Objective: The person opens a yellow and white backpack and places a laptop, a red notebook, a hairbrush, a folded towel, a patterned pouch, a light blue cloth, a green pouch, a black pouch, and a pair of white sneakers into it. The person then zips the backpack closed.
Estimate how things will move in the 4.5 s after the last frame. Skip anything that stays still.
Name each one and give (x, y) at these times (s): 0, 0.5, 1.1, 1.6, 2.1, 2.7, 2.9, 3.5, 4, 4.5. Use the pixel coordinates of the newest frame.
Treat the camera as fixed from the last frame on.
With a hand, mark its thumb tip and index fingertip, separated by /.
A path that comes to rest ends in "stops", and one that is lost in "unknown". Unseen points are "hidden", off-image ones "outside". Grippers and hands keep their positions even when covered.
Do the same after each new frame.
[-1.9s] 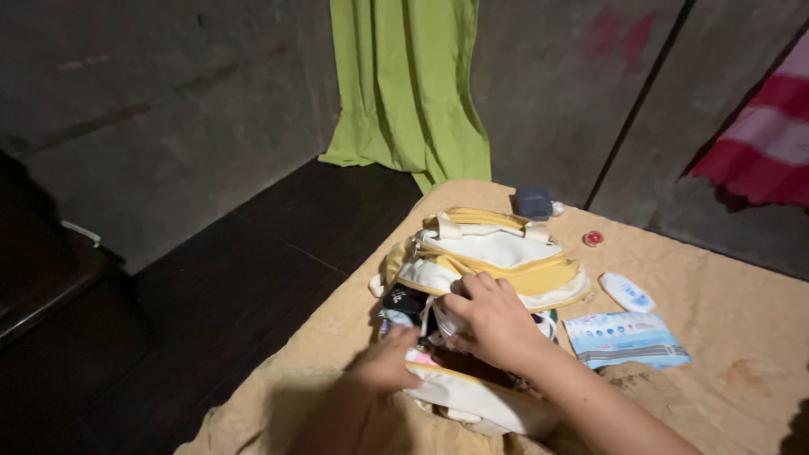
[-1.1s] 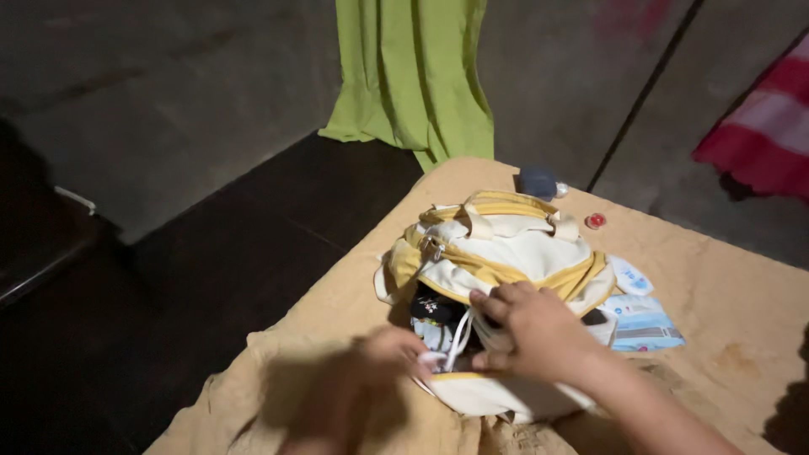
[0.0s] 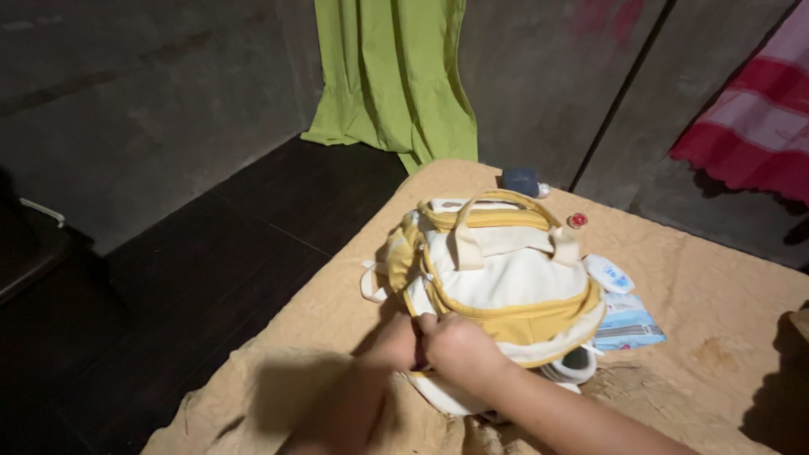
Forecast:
yellow and white backpack: (499, 291) (495, 290) (491, 289) (485, 290) (462, 287) (436, 291) (430, 295) (438, 304) (436, 298) (443, 296)
white sneaker with green stripe: (473, 354) (490, 366) (511, 349) (514, 352) (392, 352) stops
left hand: (435, 346)/(436, 332) (398, 284)/(394, 269) (495, 314)/(516, 298) (500, 332)/(497, 298) (537, 333)/(541, 293) (486, 346)/(468, 311) (507, 302)/(507, 282) (526, 363)/(515, 367) (542, 295)/(542, 293) (539, 293)/(536, 291)
right hand: (440, 350)/(437, 341) (452, 334)/(444, 325) (593, 266)/(574, 266) (553, 344)/(543, 326) (537, 321)/(537, 317) (494, 344)/(504, 335) (499, 347)/(508, 339) (536, 319)/(535, 312) (527, 318)/(529, 313) (559, 312)/(553, 309)

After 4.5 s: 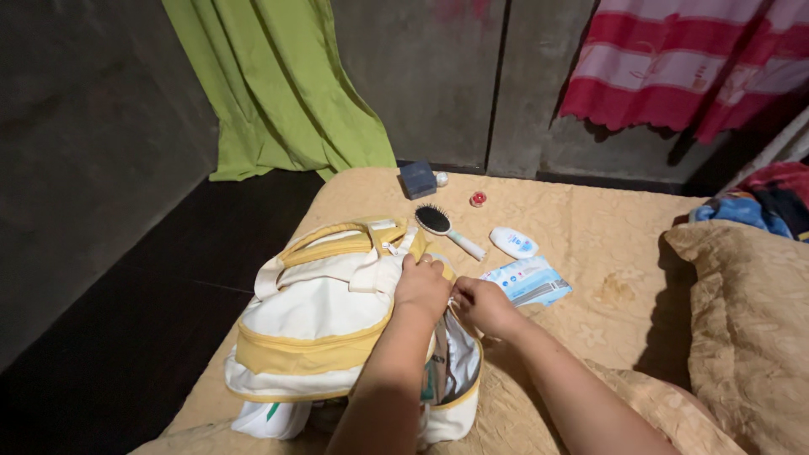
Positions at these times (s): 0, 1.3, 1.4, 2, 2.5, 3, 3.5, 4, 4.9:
yellow and white backpack: (351, 322) (336, 328) (340, 327) (322, 320) (324, 338) (339, 341) (329, 346) (348, 331) (394, 320)
white sneaker with green stripe: (272, 416) (272, 416) (272, 416) (272, 416) (272, 416) (272, 416) (272, 416) (272, 416) (375, 375)
left hand: (441, 291)/(440, 289) (401, 425)/(404, 409) (397, 423)/(384, 399) (364, 414)/(357, 413) (417, 409)/(386, 389) (456, 392)/(434, 383) (441, 399)/(435, 390) (378, 383)/(372, 393) (363, 404)/(351, 357)
right hand: (464, 304)/(458, 302) (443, 387)/(450, 392) (445, 381)/(455, 387) (435, 339)/(439, 352) (441, 351)/(448, 368) (465, 377)/(472, 390) (438, 391)/(422, 371) (465, 336)/(459, 326) (369, 450)/(388, 414)

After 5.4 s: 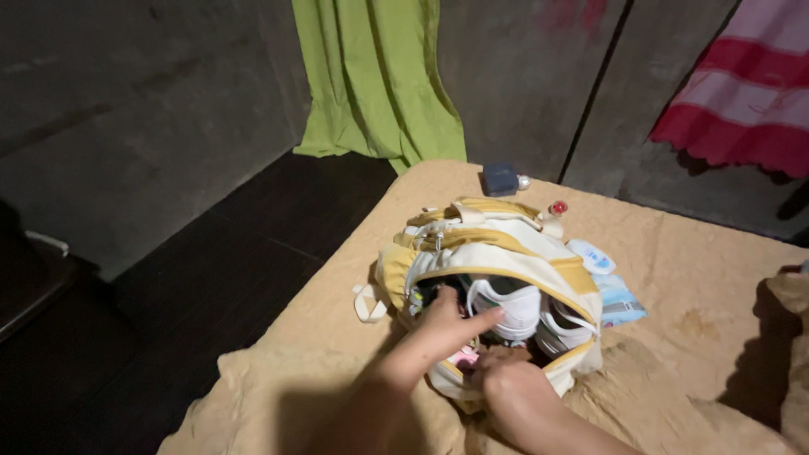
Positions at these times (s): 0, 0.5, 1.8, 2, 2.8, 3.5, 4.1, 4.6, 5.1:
yellow and white backpack: (490, 288) (513, 262) (510, 306) stops
white sneaker with green stripe: (506, 307) (551, 255) hidden hidden hidden hidden hidden hidden hidden
left hand: (500, 314)/(457, 293) (497, 340)/(498, 325) (472, 386)/(472, 372) (441, 372)/(435, 361) (421, 342)/(419, 326) (475, 424)/(469, 423) (476, 393)/(471, 388) (461, 380)/(468, 367) (464, 362)/(467, 360)
right hand: (482, 416)/(478, 386) (547, 345)/(547, 336) (507, 400)/(504, 388) (524, 410)/(510, 388) (505, 400)/(482, 367) (500, 393)/(488, 363) (504, 386)/(495, 362) (499, 392)/(489, 369) (506, 389)/(496, 371)

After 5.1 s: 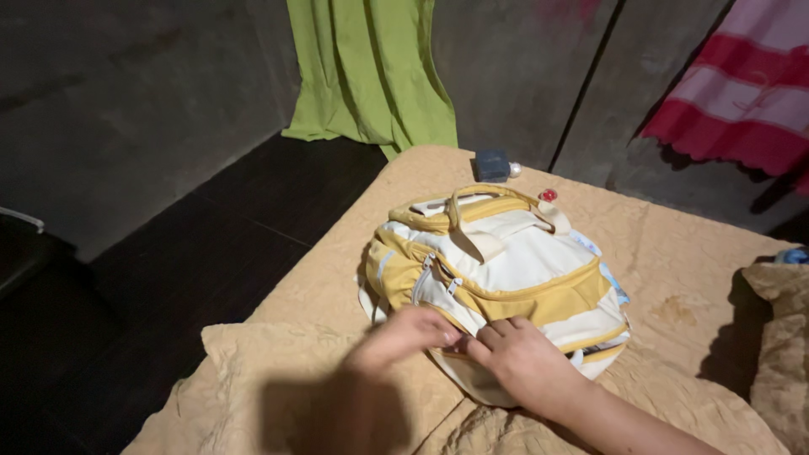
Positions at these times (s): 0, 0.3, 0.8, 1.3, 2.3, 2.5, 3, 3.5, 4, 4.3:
left hand: (448, 336)/(451, 335) (414, 312)/(412, 305) (437, 382)/(438, 359) (447, 345)/(447, 345) (422, 314)/(413, 301) (417, 309)/(411, 301) (409, 317)/(412, 310) (406, 309)/(413, 294) (399, 278)/(404, 284) (407, 274)/(404, 276)
right hand: (488, 361)/(479, 345) (490, 364)/(480, 348) (482, 370)/(485, 347) (491, 362)/(482, 345) (490, 363)/(483, 349) (492, 364)/(485, 351) (489, 365)/(484, 351) (438, 319)/(429, 301) (416, 310)/(416, 300) (418, 308)/(417, 302)

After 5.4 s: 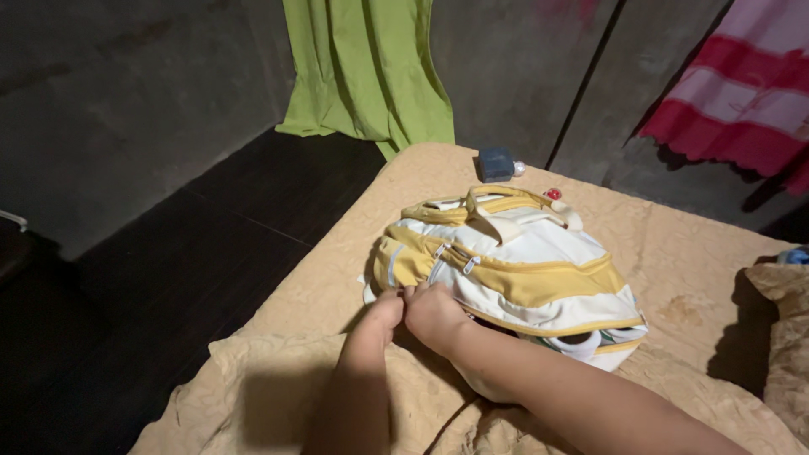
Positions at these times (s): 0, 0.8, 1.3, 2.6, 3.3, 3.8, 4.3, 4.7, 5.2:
yellow and white backpack: (508, 286) (515, 282) (510, 281) (512, 288) (512, 285) (498, 289) (493, 274) (505, 277) (509, 280)
white sneaker with green stripe: (575, 344) (575, 344) (575, 344) (575, 344) (575, 344) (575, 344) (519, 314) (562, 317) (562, 317)
left hand: (410, 290)/(421, 292) (416, 274)/(422, 269) (405, 269)/(405, 263) (422, 285)/(426, 289) (418, 275)/(427, 278) (454, 333)/(452, 356) (432, 309)/(441, 319) (450, 324)/(455, 333) (491, 308)/(481, 255)
right hand: (425, 319)/(424, 305) (436, 293)/(435, 284) (424, 286)/(424, 283) (427, 299)/(427, 297) (441, 314)/(436, 310) (549, 397)/(519, 315) (540, 343)/(518, 321) (502, 383)/(506, 352) (524, 397)/(517, 367)

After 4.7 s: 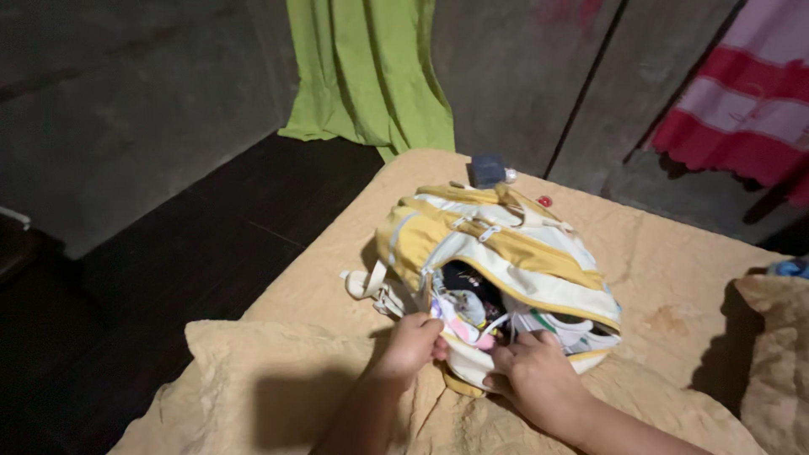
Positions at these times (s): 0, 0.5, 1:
left hand: (441, 326)/(446, 335) (477, 308)/(467, 255) (480, 326)/(481, 323)
right hand: (489, 385)/(494, 354) (508, 398)/(501, 367) (509, 338)/(505, 328)

